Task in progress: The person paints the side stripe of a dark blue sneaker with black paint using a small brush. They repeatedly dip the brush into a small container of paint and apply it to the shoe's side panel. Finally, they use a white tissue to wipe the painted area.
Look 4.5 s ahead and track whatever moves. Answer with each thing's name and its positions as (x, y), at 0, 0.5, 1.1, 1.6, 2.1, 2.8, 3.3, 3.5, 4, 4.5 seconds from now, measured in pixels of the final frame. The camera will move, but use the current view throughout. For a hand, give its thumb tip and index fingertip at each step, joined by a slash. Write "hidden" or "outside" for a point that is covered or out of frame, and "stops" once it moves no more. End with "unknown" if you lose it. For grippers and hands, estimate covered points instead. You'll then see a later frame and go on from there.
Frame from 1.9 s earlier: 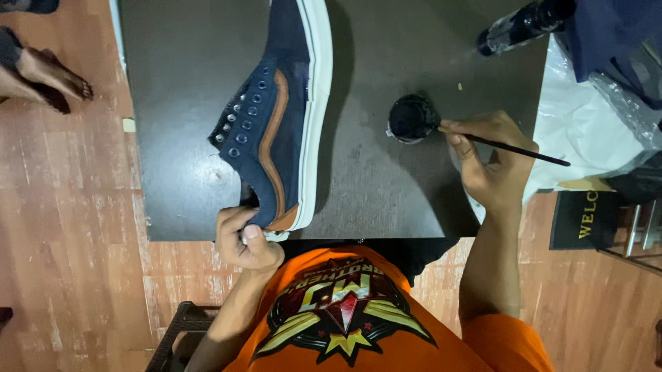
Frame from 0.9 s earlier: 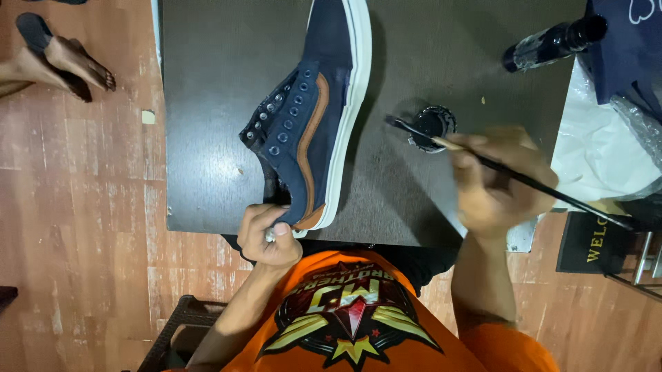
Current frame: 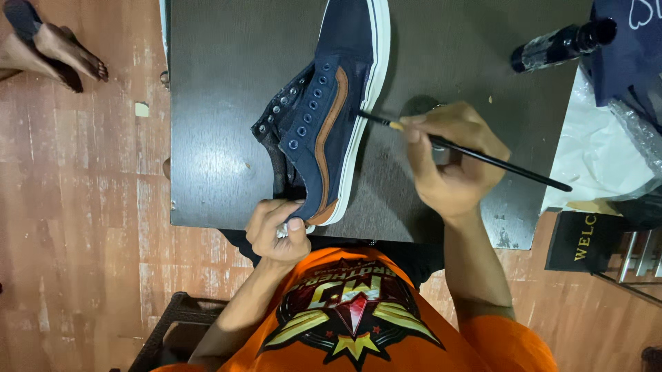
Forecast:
black paintbrush: (460, 149) (452, 152) (451, 151) (443, 163) (436, 180) (472, 150) (468, 133) (465, 134) (459, 126) (463, 122)
left hand: (294, 222)/(300, 203) (296, 218)/(298, 204) (294, 217)/(297, 204) (292, 216)/(296, 203) (293, 216)/(297, 202) (308, 220)/(312, 203) (311, 222)/(315, 206) stops
right hand: (411, 125)/(420, 126) (405, 126)/(402, 129) (409, 123)/(404, 130) (387, 143)/(392, 150) (381, 141)/(384, 153) (424, 123)/(430, 127) (424, 107)/(425, 111) (422, 103)/(423, 109) (412, 97)/(415, 101) (424, 87)/(420, 89)

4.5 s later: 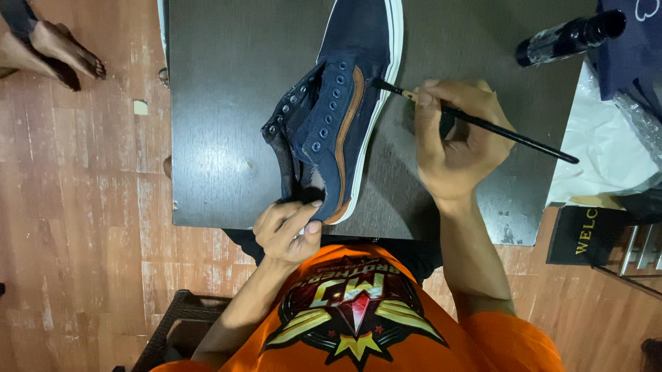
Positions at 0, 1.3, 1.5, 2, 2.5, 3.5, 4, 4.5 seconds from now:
dark blue sneaker with brown stripe: (344, 105) (344, 104) (345, 105) (345, 105) (341, 105) (322, 103) (326, 106) (317, 105)
black paintbrush: (472, 120) (463, 149) (472, 140) (483, 101) (470, 156) (546, 167) (520, 168) (530, 182)
left hand: (319, 223)/(321, 206) (318, 221)/(321, 206) (319, 222)/(321, 207) (316, 225)/(320, 204) (314, 226)/(318, 204) (286, 216)/(293, 203) (291, 219)/(295, 210) (278, 215)/(286, 207)
right hand: (431, 84)/(427, 86) (412, 125)/(419, 135) (425, 112)/(428, 120) (439, 76)/(441, 75) (417, 136)/(424, 138) (514, 142)/(512, 143) (488, 148)/(489, 149) (520, 163)/(520, 162)

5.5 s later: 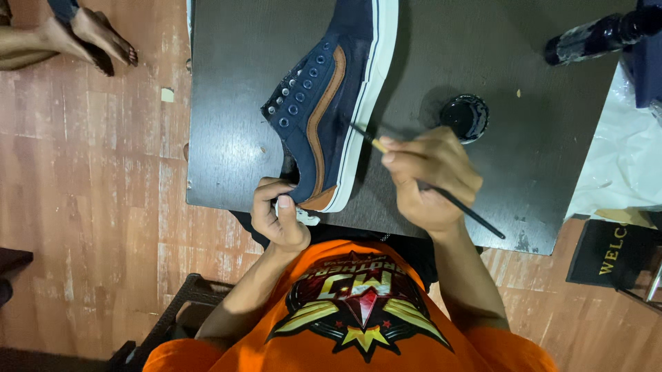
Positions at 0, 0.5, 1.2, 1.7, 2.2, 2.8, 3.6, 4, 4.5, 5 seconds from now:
black paintbrush: (422, 177) (426, 173) (428, 171) (425, 178) (515, 181) (543, 160) (479, 182) (460, 172) (455, 172) (453, 169)
left hand: (280, 194)/(292, 188) (282, 197)/(293, 192) (279, 195)/(293, 188) (280, 195)/(292, 189) (283, 198)/(290, 191) (290, 200)/(294, 192) stops
right hand: (387, 152)/(385, 163) (398, 147)/(387, 158) (397, 141)/(384, 155) (384, 160)/(381, 165) (514, 176)/(482, 154) (515, 137)/(514, 137) (435, 152)/(442, 156) (424, 141)/(427, 145) (415, 140)/(418, 145) (411, 139)/(411, 143)

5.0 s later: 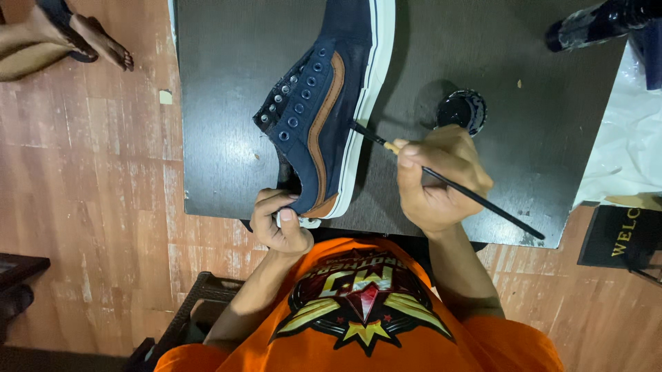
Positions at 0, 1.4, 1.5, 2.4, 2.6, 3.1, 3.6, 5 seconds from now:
dark blue sneaker with brown stripe: (325, 98) (327, 98) (326, 98) (358, 97) (394, 111) (359, 94) (359, 103) (361, 111)
black paintbrush: (445, 180) (428, 199) (430, 207) (534, 180) (514, 191) (551, 166) (537, 165) (478, 173)
small crumpled stained tissue: (306, 223) (307, 223) (307, 223) (315, 229) (315, 223) (272, 182) (283, 204) (309, 226)
left hand: (285, 210)/(293, 201) (288, 211)/(295, 201) (287, 211)/(294, 201) (314, 196)/(322, 186) (319, 186)/(328, 178) (259, 131)/(272, 136) (267, 169)/(283, 166) (302, 207)/(310, 193)
right hand: (401, 150)/(401, 153) (390, 167)/(387, 172) (385, 172)/(383, 177) (509, 150)/(504, 158) (507, 172)/(488, 161) (539, 166)/(549, 149) (525, 169)/(526, 154) (484, 173)/(478, 166)

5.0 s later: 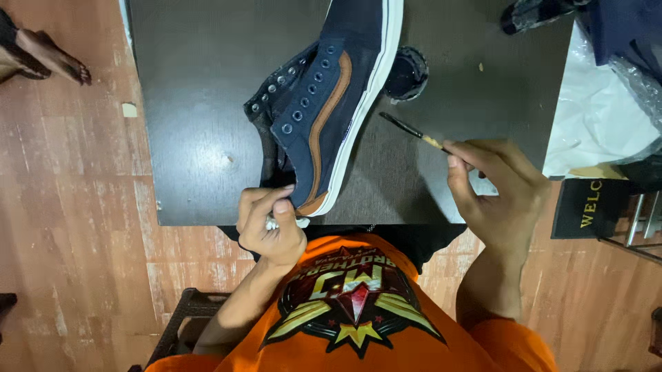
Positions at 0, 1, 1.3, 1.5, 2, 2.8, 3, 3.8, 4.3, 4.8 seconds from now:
dark blue sneaker with brown stripe: (331, 100) (331, 100) (330, 100) (333, 100) (336, 100) (298, 95) (287, 96) (307, 88) stops
black paintbrush: (450, 152) (411, 171) (415, 162) (417, 167) (433, 149) (411, 101) (377, 111) (446, 79) (440, 82) (439, 81)
small crumpled stained tissue: (290, 222) (289, 227) (290, 226) (290, 227) (293, 227) (278, 223) (275, 224) (296, 215) (299, 215) (294, 222)
left hand: (280, 202)/(288, 189) (283, 203)/(292, 190) (284, 203)/(293, 190) (284, 204)/(293, 189) (288, 206)/(295, 190) (246, 202)/(260, 194) (239, 205)/(255, 198) (262, 194)/(275, 189) (272, 197)/(280, 188) (268, 195)/(278, 183)
right hand: (456, 151)/(450, 145) (413, 173)/(400, 169) (416, 164)/(406, 155) (424, 164)/(408, 162) (448, 146)/(418, 140) (419, 121)/(415, 107) (386, 124)/(378, 114) (461, 89)/(456, 82) (454, 93)/(453, 84) (486, 114)/(493, 104)

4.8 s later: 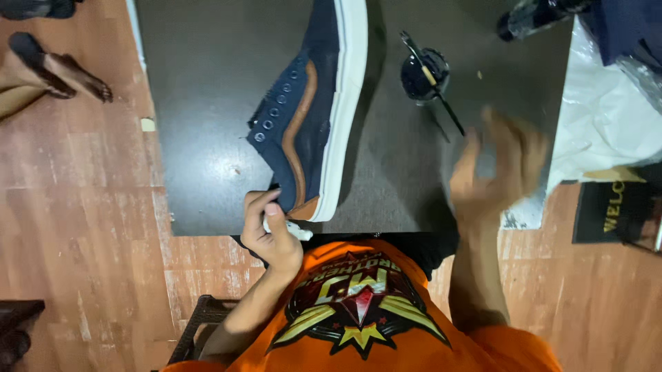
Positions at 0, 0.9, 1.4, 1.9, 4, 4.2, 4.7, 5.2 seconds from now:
dark blue sneaker with brown stripe: (307, 106) (308, 116) (311, 109) (311, 107) (315, 94) (308, 102) (302, 106) (303, 104)
small crumpled stained tissue: (296, 231) (382, 212) (420, 191) (416, 194) (425, 170) stops
large clean white tissue: hidden hidden hidden hidden hidden (538, 234) (415, 214) (397, 201)
left hand: (270, 207)/(281, 194) (278, 211)/(285, 196) (287, 209)/(288, 194) (288, 206)/(288, 194) (275, 203)/(287, 189) (272, 205)/(284, 193) stops
right hand: (480, 124)/(485, 114) (407, 213)/(407, 217) (420, 197)/(415, 196) (418, 191)/(422, 182) unknown

